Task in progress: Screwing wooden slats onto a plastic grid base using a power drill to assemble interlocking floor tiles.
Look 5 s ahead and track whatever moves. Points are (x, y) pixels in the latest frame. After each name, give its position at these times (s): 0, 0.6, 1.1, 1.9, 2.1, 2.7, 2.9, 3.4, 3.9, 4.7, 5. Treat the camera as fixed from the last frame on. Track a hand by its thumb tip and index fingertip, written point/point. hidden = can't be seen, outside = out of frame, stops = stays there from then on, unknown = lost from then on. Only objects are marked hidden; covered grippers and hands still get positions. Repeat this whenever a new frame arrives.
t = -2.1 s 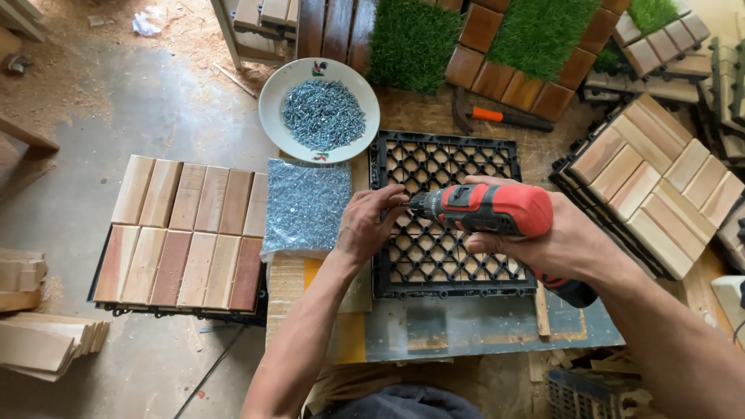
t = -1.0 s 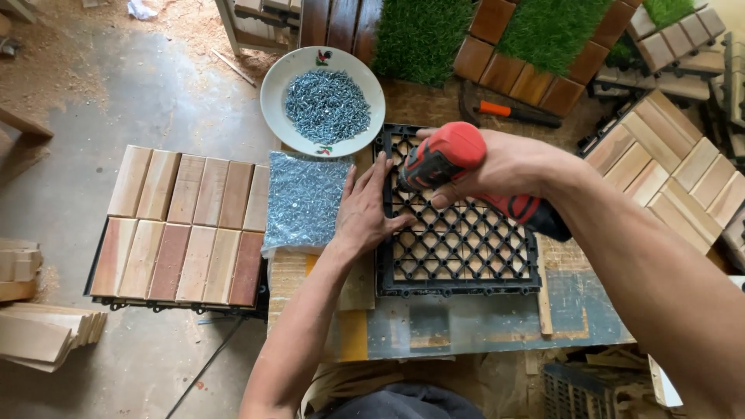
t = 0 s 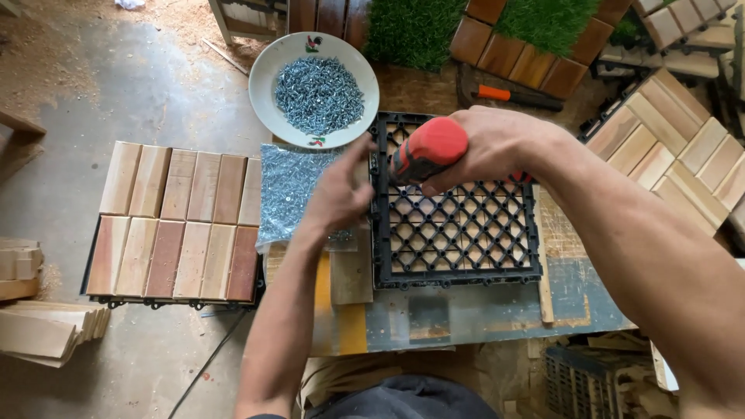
red and black cordless drill: (431, 154) (535, 155) (547, 195) (527, 225) (526, 231) (515, 173) (479, 124) (435, 79) (442, 75) (443, 81) (479, 93)
left hand: (378, 187)/(358, 134) (320, 121)/(315, 124) (319, 113)/(313, 118) (364, 132)/(362, 125) (396, 151)/(400, 156) (361, 127)/(363, 135) (391, 161)/(353, 120) (395, 196)/(361, 129) (400, 192)/(363, 132) (391, 144)/(385, 134) (392, 140)/(386, 135)
right hand: (416, 203)/(425, 166) (496, 178)/(495, 162) (518, 197)/(519, 207) (526, 233)/(497, 220) (514, 239)/(491, 218) (484, 190)/(496, 143) (459, 138)/(465, 112) (402, 117)/(415, 101) (418, 108)/(431, 95) (433, 124)/(437, 100) (464, 131)/(464, 106)

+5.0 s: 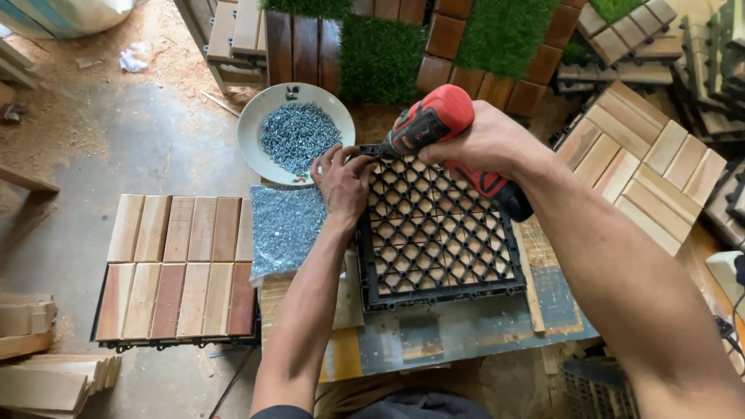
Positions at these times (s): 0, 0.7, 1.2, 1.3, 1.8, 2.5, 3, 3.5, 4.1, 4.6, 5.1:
red and black cordless drill: (433, 122) (500, 243) (466, 248) (471, 253) (489, 287) (476, 317) (460, 302) (469, 320) (464, 332) (466, 318) (461, 311)
left hand: (375, 167)/(369, 163) (445, 195)/(448, 180) (432, 203)/(428, 180) (382, 173)/(377, 164) (446, 171)/(465, 206) (482, 180)/(474, 216) (429, 170)/(449, 214) (428, 190)/(447, 224) (436, 194)/(444, 235) (439, 195)/(455, 228) (442, 185)/(453, 221)
right hand: (423, 156)/(423, 134) (484, 258)/(474, 241) (477, 274)/(435, 255) (473, 282)/(438, 263) (439, 292)/(450, 272) (475, 297)/(494, 281) (465, 290)/(460, 271) (475, 301)/(491, 292) (467, 310)/(482, 297) (470, 301)/(490, 304) (465, 291)/(484, 276)

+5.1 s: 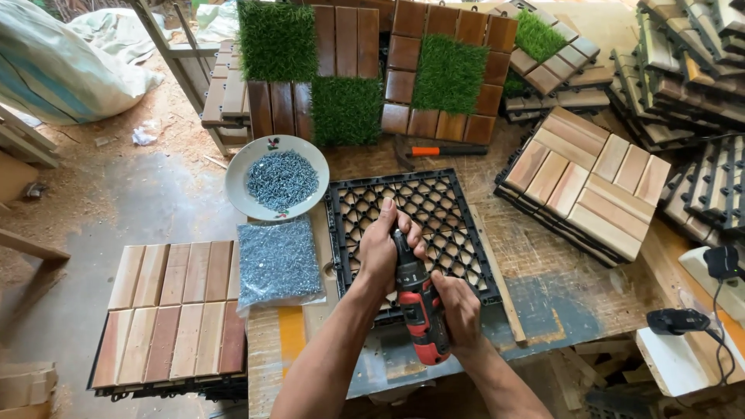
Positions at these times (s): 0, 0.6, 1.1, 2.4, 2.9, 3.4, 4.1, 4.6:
red and black cordless drill: (421, 311) (411, 298) (420, 299) (473, 323) (469, 330) (470, 334) (487, 303) (487, 310)
black plastic grid base over wooden slats: (407, 244) (407, 244) (407, 244) (412, 256) (417, 276) stops
left hand: (390, 198)/(403, 229) (395, 188)/(400, 216) (432, 231)/(418, 244) (425, 199)/(396, 180) (350, 183)/(353, 169) (293, 175)/(293, 173) (369, 259)/(378, 261) (370, 257)/(380, 260)
right hand: (428, 295)/(438, 276) (418, 283)/(433, 261) (429, 286)/(433, 270) (486, 325)/(489, 298) (482, 332)/(482, 307) (485, 336)/(482, 307) (473, 318)/(475, 269) (468, 329)/(473, 282)

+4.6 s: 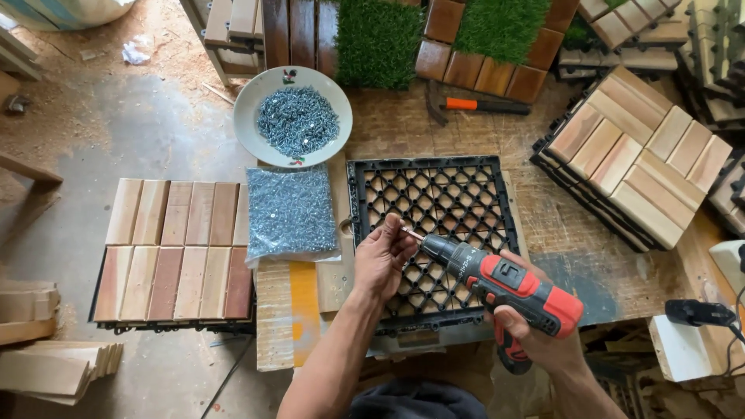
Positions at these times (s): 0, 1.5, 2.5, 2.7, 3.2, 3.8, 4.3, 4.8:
red and black cordless drill: (520, 291) (519, 192) (474, 178) (472, 188) (530, 216) (522, 246) (496, 193) (455, 178)
left hand: (393, 219)/(402, 222) (440, 247)/(399, 192) (321, 145)/(302, 128) (310, 143)/(304, 134) (375, 164)/(370, 167) (392, 200)/(399, 209) (418, 231)/(385, 170) (419, 240)/(383, 176)
right hand: (498, 309)/(506, 258) (492, 214)/(505, 216) (447, 220)/(450, 190) (458, 225)/(444, 180) (497, 241)/(500, 245) (490, 268)/(486, 257) (472, 226)/(484, 220) (432, 214)/(429, 188)

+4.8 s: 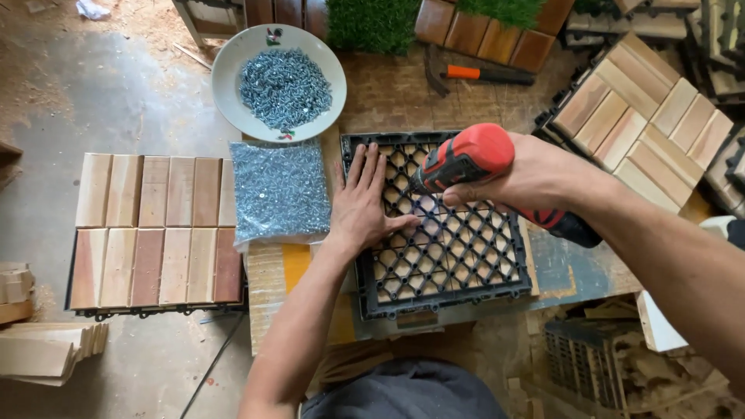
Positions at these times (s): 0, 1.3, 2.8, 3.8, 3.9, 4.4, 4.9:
red and black cordless drill: (468, 159) (470, 170) (607, 260) (550, 165) (547, 166) (565, 192) (562, 219)
left hand: (418, 221)/(381, 152) (293, 109)/(287, 116) (473, 198)/(477, 217) (295, 111)/(285, 104) (292, 109)/(287, 104) (450, 176)/(449, 171) (424, 165)/(429, 170)
right hand: (443, 199)/(436, 169) (449, 202)/(452, 195) (578, 284)/(589, 227) (525, 197)/(516, 181) (526, 199)/(516, 179) (544, 221)/(540, 169) (541, 244)/(530, 237)

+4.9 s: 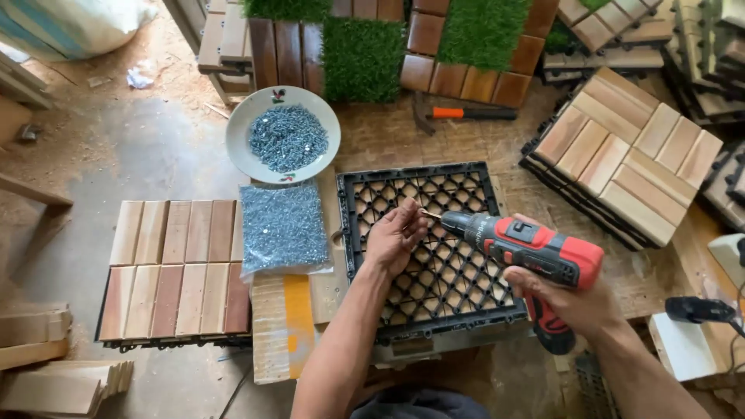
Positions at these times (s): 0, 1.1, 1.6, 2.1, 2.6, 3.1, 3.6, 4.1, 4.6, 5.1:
red and black cordless drill: (536, 249) (525, 255) (517, 258) (535, 200) (492, 169) (474, 159) (484, 182) (536, 248) (539, 308) (537, 305)
left hand: (411, 203)/(417, 207) (410, 198)/(422, 201) (403, 202)/(412, 201) (427, 214)/(411, 189) (442, 234)/(401, 187) (441, 235)/(400, 188) (309, 159)/(291, 147) (294, 142)/(295, 147) (398, 247)/(400, 241) (401, 249)/(407, 248)
right hand: (517, 273)/(508, 267) (498, 285)/(513, 216) (478, 285)/(491, 235) (506, 225)/(518, 218) (466, 199)/(482, 195) (447, 194)/(465, 187) (468, 219)/(461, 193) (511, 276)/(511, 241) (509, 334)/(513, 271) (508, 329)/(511, 269)

